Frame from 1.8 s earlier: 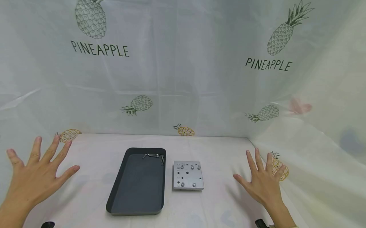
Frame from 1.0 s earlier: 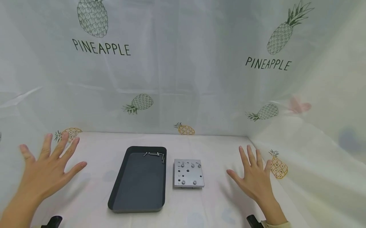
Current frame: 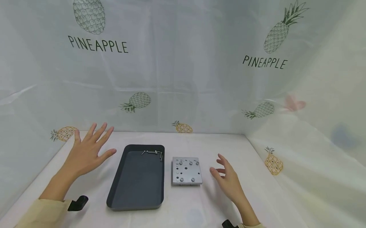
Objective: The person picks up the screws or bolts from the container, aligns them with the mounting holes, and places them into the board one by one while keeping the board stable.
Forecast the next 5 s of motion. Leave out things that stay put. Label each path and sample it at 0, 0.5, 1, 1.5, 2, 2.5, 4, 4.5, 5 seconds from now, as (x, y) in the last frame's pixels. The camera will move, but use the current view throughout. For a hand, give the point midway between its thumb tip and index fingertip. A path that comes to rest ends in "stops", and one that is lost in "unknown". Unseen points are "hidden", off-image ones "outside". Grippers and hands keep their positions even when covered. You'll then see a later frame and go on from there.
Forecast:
left hand: (112, 141) (128, 139) (136, 138) (142, 143) (141, 148) (142, 151) (145, 158) (147, 153) (149, 152)
right hand: (216, 163) (210, 170) (205, 172) (202, 172) (200, 175) stops

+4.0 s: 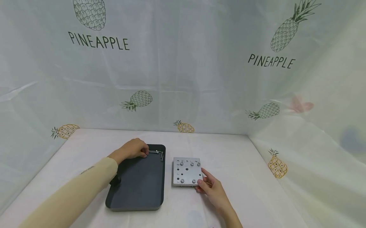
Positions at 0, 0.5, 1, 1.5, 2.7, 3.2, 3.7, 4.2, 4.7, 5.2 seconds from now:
small silver screw: hidden (148, 151) (150, 150) (167, 150) (195, 157) (196, 159) stops
left hand: (146, 157) (148, 153) (150, 151) (166, 151) (196, 159) (198, 161) (197, 161) (174, 147) (157, 151) (156, 156)

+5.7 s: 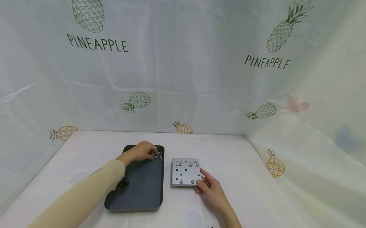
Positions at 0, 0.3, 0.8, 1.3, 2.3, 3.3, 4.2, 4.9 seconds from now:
large-headed silver screw: (155, 156) (155, 158) (156, 156) (159, 153) (167, 149) (185, 152) (186, 158) (186, 160)
left hand: (155, 159) (155, 160) (155, 159) (158, 155) (167, 150) (186, 152) (188, 159) (187, 162)

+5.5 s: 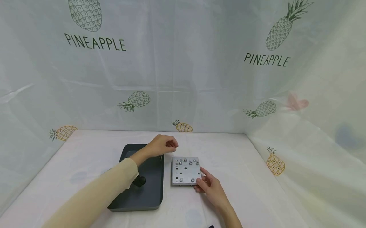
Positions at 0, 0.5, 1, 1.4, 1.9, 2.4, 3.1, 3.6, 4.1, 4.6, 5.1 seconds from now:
slim silver screw: (150, 151) (150, 151) (150, 151) (150, 151) (150, 151) (150, 153) (148, 153) (152, 151) (161, 148) (172, 151) (176, 156)
left hand: (177, 151) (161, 147) (151, 151) (147, 153) (146, 155) (147, 155) (146, 153) (151, 149) (161, 147) (173, 150) (179, 156)

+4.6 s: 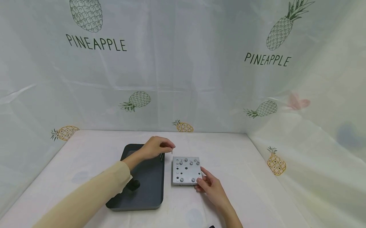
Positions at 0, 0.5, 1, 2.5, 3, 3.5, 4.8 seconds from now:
slim silver screw: (172, 151) (177, 156) (178, 158) stops
left hand: (173, 150) (180, 156) (179, 158) (177, 160) (164, 148) (158, 154) (161, 157)

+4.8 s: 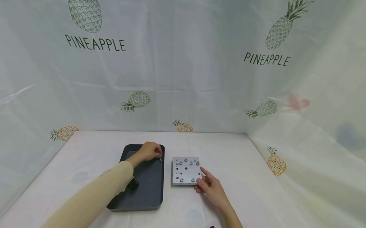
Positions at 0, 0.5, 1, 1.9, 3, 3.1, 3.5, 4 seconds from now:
silver screw: (161, 156) (161, 157) (162, 154) (172, 152) (178, 165) stops
left hand: (161, 157) (161, 157) (161, 155) (172, 154) (179, 167) (179, 167) stops

